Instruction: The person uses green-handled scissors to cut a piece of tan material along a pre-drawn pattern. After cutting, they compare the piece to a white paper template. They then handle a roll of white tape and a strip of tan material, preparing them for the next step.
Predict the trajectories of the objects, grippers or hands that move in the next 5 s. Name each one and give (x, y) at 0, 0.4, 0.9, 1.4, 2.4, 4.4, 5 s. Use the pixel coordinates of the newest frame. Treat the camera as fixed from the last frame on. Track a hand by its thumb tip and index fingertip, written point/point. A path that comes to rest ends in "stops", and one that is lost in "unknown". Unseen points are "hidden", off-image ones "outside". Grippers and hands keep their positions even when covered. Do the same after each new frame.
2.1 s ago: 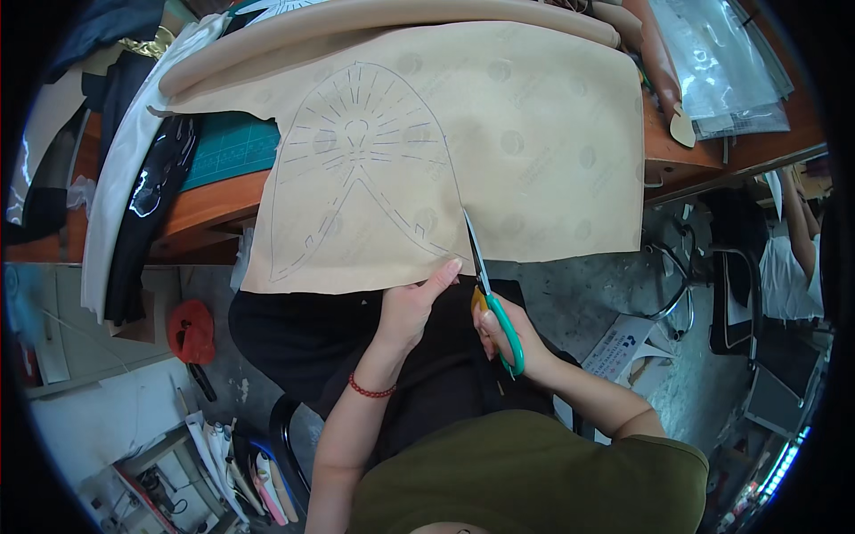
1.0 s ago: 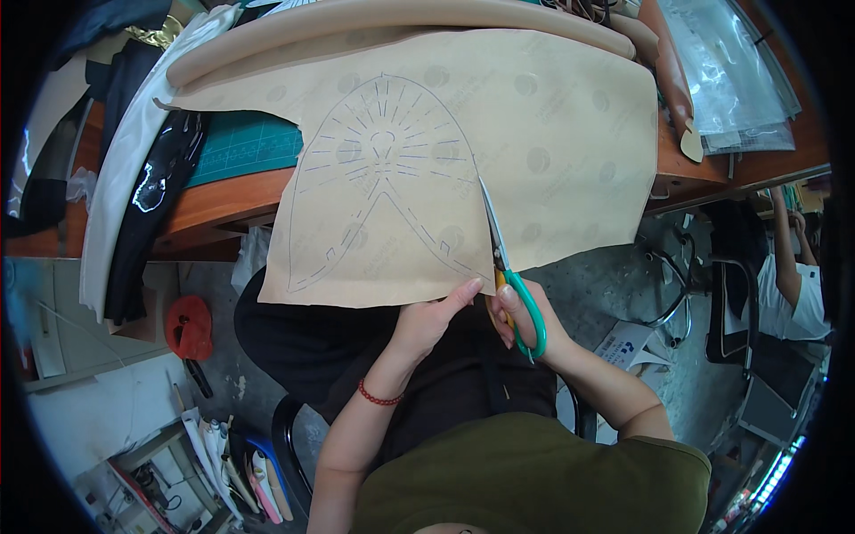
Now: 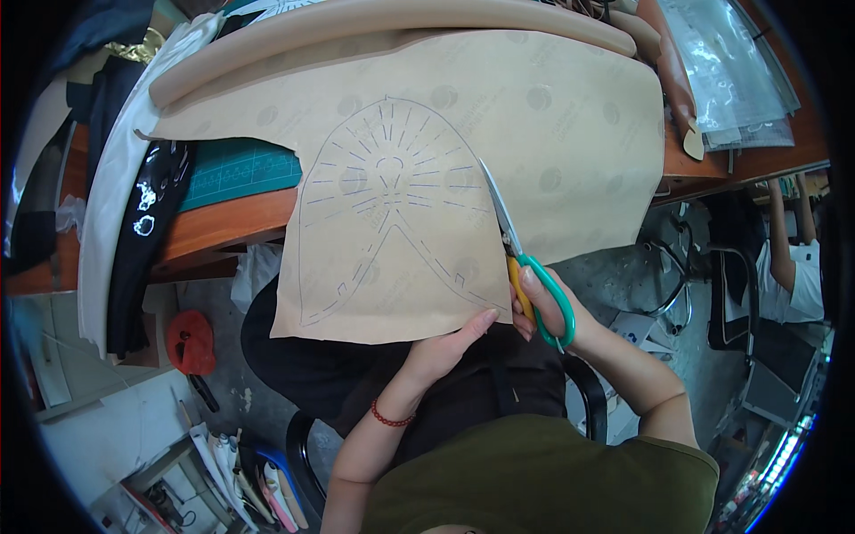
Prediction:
green and yellow handled scissors: (518, 256) (518, 237) (514, 215) (511, 190) (501, 131) (489, 100) (488, 69)
large partly rolled tan sheet: (548, 131) (543, 124) (538, 112) (534, 105) (508, 70) (438, 49) (430, 32)
left hand: (493, 316)/(493, 296) (490, 320)/(492, 297) (493, 320)/(492, 301) (489, 321)/(489, 306) (490, 325)/(489, 313) (434, 311)/(419, 276) (435, 313)/(414, 274)
right hand: (518, 264)/(519, 304) (519, 243)/(520, 288) (518, 216)/(523, 270) (517, 188)/(530, 247) (500, 118)/(552, 182) (484, 98)/(544, 142) (491, 74)/(556, 81)

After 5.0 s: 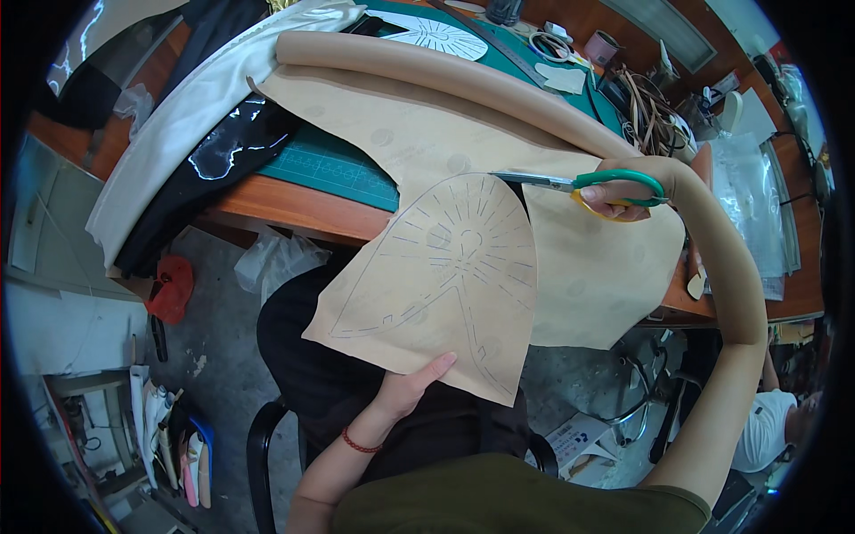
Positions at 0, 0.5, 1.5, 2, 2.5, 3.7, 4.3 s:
green and yellow handled scissors: (573, 186) (552, 179) (493, 165) (485, 215) (530, 304) (442, 347) (439, 357)
tan piece with drawn pattern: (448, 283) (443, 288) (408, 298) (391, 343) (342, 294) (324, 305) (324, 314)
large partly rolled tan sheet: (568, 158) (556, 147) (541, 184) (531, 188) stops
left hand: (449, 360)/(440, 322) (445, 363)/(438, 321) (395, 368)/(397, 320) (359, 404)/(366, 355) (408, 408)/(404, 348) (390, 338)/(368, 312) (392, 345)/(365, 315)
right hand: (577, 193)/(615, 212) (553, 181)/(592, 206) (490, 193)/(539, 180) (481, 266)/(511, 236) (452, 346)/(486, 321) (436, 386)/(417, 358) (428, 399)/(420, 359)

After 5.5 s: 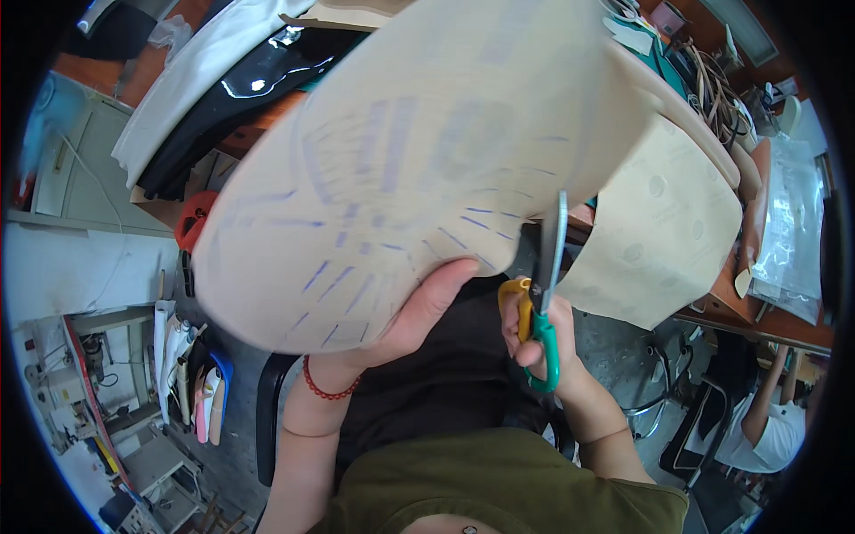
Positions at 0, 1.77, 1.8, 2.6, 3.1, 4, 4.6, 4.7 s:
tan piece with drawn pattern: (401, 180) (418, 206) (420, 209) (418, 215) (422, 223) (435, 250) (437, 261) (439, 264)
left hand: (457, 269)/(446, 234) (459, 297)/(456, 265) (459, 300)/(457, 267) (454, 312)/(452, 278) (435, 316)/(432, 276) (430, 322)/(430, 290) (428, 333)/(429, 300) (428, 334)/(428, 301)
right hand: (518, 357)/(511, 326) (507, 328)/(516, 337) (507, 327)/(516, 336) (512, 325)/(523, 332) (511, 319)/(523, 330) (510, 318)/(516, 329) (518, 310)/(510, 322) (522, 308)/(507, 318)

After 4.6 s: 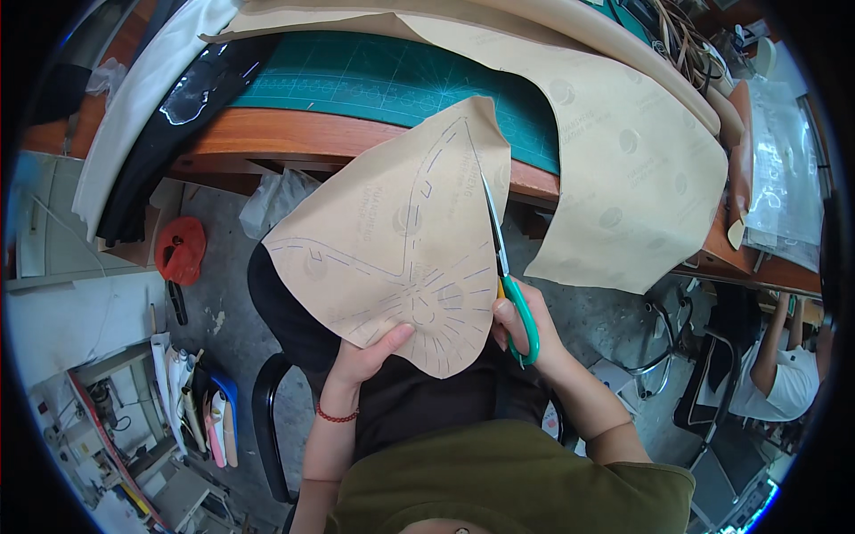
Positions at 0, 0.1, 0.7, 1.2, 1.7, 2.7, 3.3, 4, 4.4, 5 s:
green and yellow handled scissors: (505, 275) (506, 275) (511, 269) (515, 266) (512, 290) (503, 313) (496, 306) stops
tan piece with drawn pattern: (403, 254) (406, 256) (406, 273) (403, 290) (348, 155) (341, 167) (348, 168) (347, 169) (345, 168) (355, 173)
left hand: (405, 329)/(402, 295) (405, 331)/(401, 296) (401, 349)/(399, 312) (393, 362)/(392, 323) (329, 212)/(365, 185) (434, 244)/(430, 225) (447, 248)/(446, 227) (448, 248)/(446, 229) (435, 246)/(429, 223) (424, 254)/(411, 218)
right hand: (492, 295)/(488, 308) (496, 293)/(484, 304) (499, 289)/(482, 294) (499, 290)/(497, 299) (495, 320)/(491, 322) (487, 340)/(495, 324) (487, 329)/(483, 329) (483, 334)/(500, 330) stops

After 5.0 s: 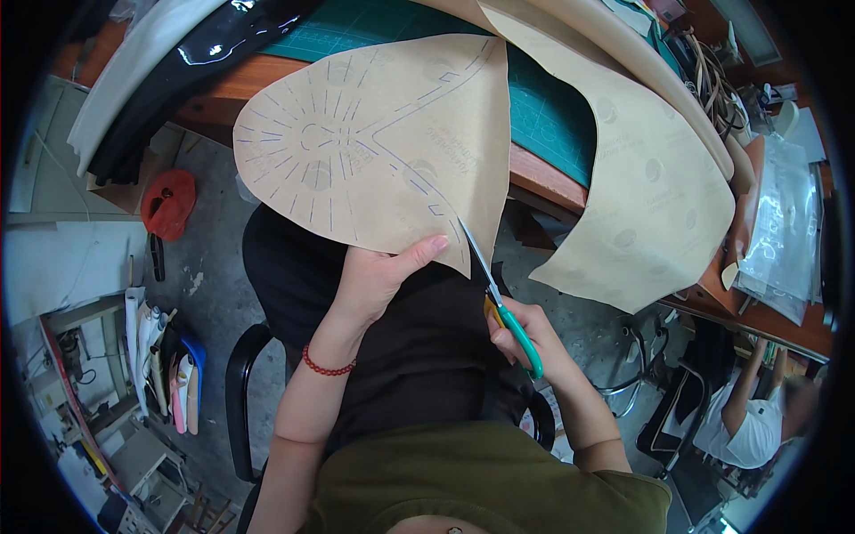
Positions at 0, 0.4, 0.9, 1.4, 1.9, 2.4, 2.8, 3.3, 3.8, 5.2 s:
green and yellow handled scissors: (498, 302) (496, 299) (494, 298) (494, 298) (490, 294) (492, 295) (489, 292) (500, 305) (512, 330) (487, 322)
tan piece with drawn pattern: (381, 147) (389, 158) (399, 172) (410, 180) (414, 189) (418, 201) (423, 198) (427, 207) (430, 215) (362, 239)
left hand: (439, 242)/(430, 204) (441, 258)/(431, 219) (419, 246)/(405, 206) (424, 260)/(412, 221) (432, 270)/(423, 233) (437, 283)/(436, 254) (444, 285)/(443, 254) (401, 262)/(394, 224) (372, 298)/(381, 243) (381, 278)/(376, 243)
right hand: (483, 336)/(501, 334) (481, 333)/(500, 329) (480, 332)/(498, 329) (478, 331)/(497, 325) (473, 328)/(494, 323) (473, 330)/(487, 317) (469, 327)/(484, 318) (475, 325)/(486, 323) (471, 333)/(461, 322) (480, 367)/(494, 343)

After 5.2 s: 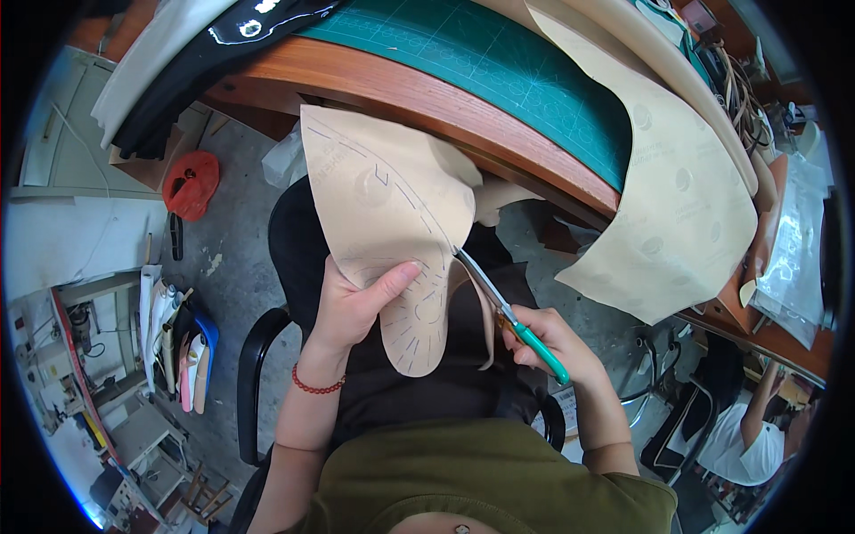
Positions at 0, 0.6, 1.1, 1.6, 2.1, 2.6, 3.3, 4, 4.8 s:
green and yellow handled scissors: (512, 320) (514, 321) (503, 316) (501, 312) (497, 318) (494, 322) (491, 325) (489, 324) (487, 331)
tan piece with drawn pattern: (394, 227) (406, 238) (409, 241) (417, 235) (398, 235) (408, 244) (401, 259) (411, 278) (415, 309)
left hand: (411, 268)/(409, 232) (418, 275)/(417, 237) (430, 274)/(431, 247) (437, 291)/(435, 249) (406, 252)/(402, 217) (414, 267)/(415, 230) (417, 268)/(422, 238) (429, 294)/(438, 269) (435, 334)/(447, 301)
right hand: (502, 364)/(517, 342) (501, 365)/(524, 325) (488, 356)/(506, 337) (485, 352)/(505, 339) (478, 362)/(504, 335) (477, 367)/(501, 344) (477, 367)/(499, 343) (475, 368)/(493, 345) (473, 373)/(488, 346)

